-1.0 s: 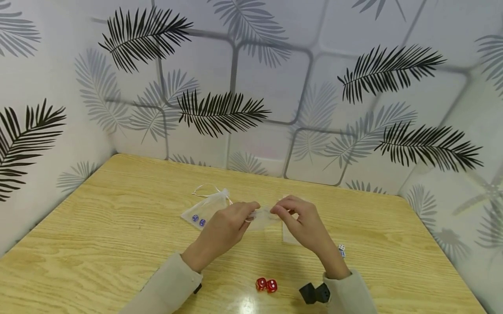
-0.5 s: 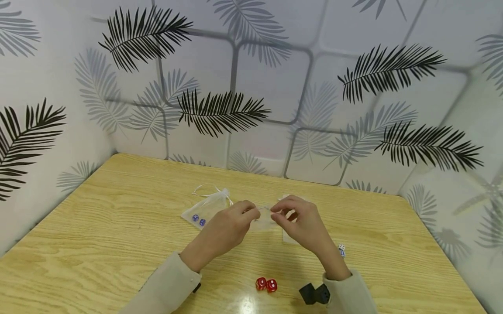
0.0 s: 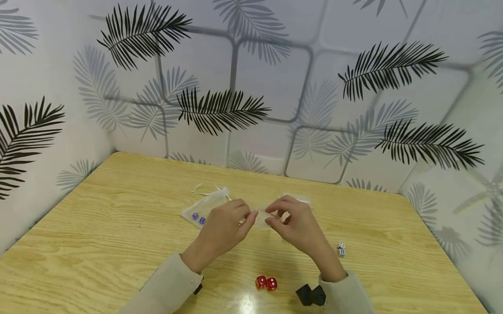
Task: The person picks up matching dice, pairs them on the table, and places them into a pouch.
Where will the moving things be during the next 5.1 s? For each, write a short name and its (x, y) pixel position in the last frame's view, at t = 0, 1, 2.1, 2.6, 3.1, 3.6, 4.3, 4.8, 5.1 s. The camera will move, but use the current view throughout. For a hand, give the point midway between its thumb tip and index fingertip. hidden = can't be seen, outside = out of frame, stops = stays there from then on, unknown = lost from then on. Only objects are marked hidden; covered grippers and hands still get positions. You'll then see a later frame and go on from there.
red die: (272, 283) (272, 283) (272, 283) (272, 283) (272, 283) (271, 283) (272, 273) (275, 249) (274, 237)
right hand: (266, 212) (267, 210) (273, 228) (270, 257) (269, 273) (270, 277) (272, 268) (273, 245) (273, 234)

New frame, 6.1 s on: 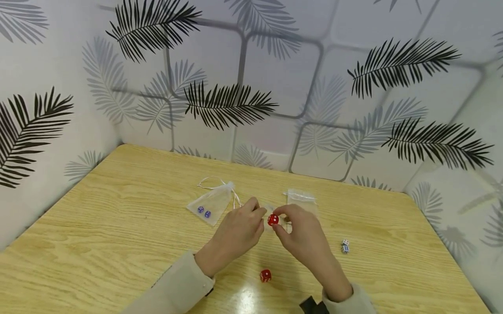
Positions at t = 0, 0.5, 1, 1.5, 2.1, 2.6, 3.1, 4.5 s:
red die: (266, 276) (266, 276) (266, 276) (266, 276) (266, 276) (266, 273) (266, 273) (278, 228)
right hand: (273, 216) (278, 218) (279, 216) (281, 229) (267, 262) (267, 268) (267, 269) (276, 225)

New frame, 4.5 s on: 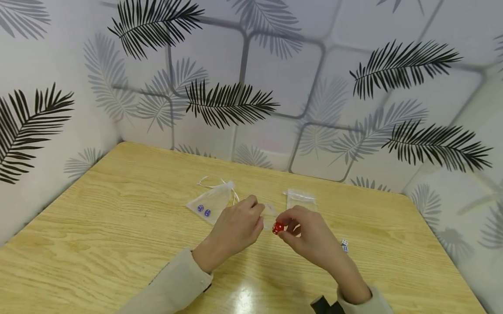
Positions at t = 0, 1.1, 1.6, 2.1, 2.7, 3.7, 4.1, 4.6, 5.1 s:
red die: hidden hidden hidden (264, 216) (262, 220) (261, 223) (262, 224) (261, 229) (262, 233)
red die: (278, 228) (273, 220) (268, 227) (272, 217) (271, 221) (273, 223) (272, 224) (271, 227) (271, 231)
left hand: (261, 212) (262, 212) (262, 211) (262, 210) (261, 206) (251, 200) (246, 198) (243, 196) (239, 193)
right hand: (276, 225) (272, 217) (276, 214) (275, 214) (279, 212) (295, 208) (300, 207) (305, 207) (312, 207)

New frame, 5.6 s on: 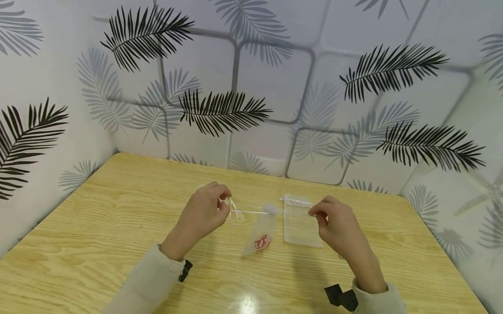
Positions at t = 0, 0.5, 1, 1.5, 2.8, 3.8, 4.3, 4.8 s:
sheer white drawstring pouch: (263, 232) (261, 237) (256, 241) (241, 225) (244, 226) (246, 222) stops
red die: (260, 244) (258, 246) (255, 245) (253, 240) (254, 236) (254, 236) (254, 236) hidden
left hand: (230, 198) (229, 196) (226, 193) (222, 187) (240, 215) (270, 207) (291, 214) (295, 222)
right hand: (309, 210) (309, 210) (304, 210) (296, 197) (263, 216) (305, 228) (330, 241) (339, 249)

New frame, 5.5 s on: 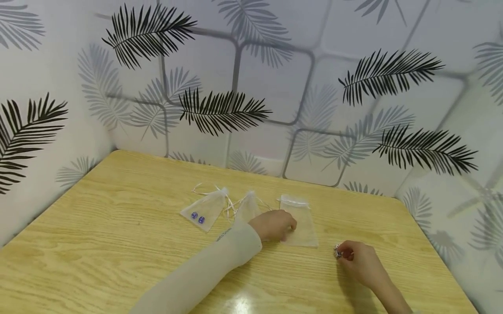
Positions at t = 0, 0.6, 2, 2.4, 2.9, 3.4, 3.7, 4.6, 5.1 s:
small white die: (338, 254) (335, 252) (315, 259) (298, 267) (276, 287) (273, 291) stops
right hand: (332, 250) (330, 247) (309, 253) (294, 261) (272, 278) (269, 285) (278, 279) (313, 253) (327, 240)

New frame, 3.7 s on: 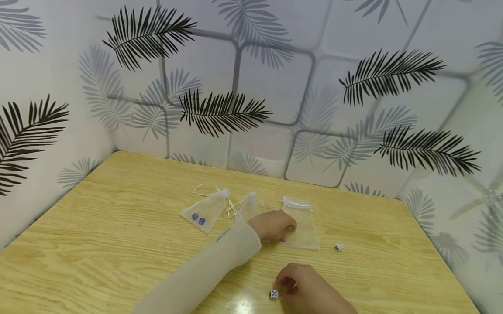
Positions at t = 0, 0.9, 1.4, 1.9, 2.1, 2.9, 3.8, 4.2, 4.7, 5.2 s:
small white die: (339, 247) (339, 247) (339, 247) (337, 246) (336, 248) (330, 253) (296, 271) (284, 279) (278, 281) (278, 281)
right hand: (278, 281) (314, 254) (328, 241) (329, 241) (329, 242) (323, 246) (292, 265) (281, 271) (275, 273) (274, 274)

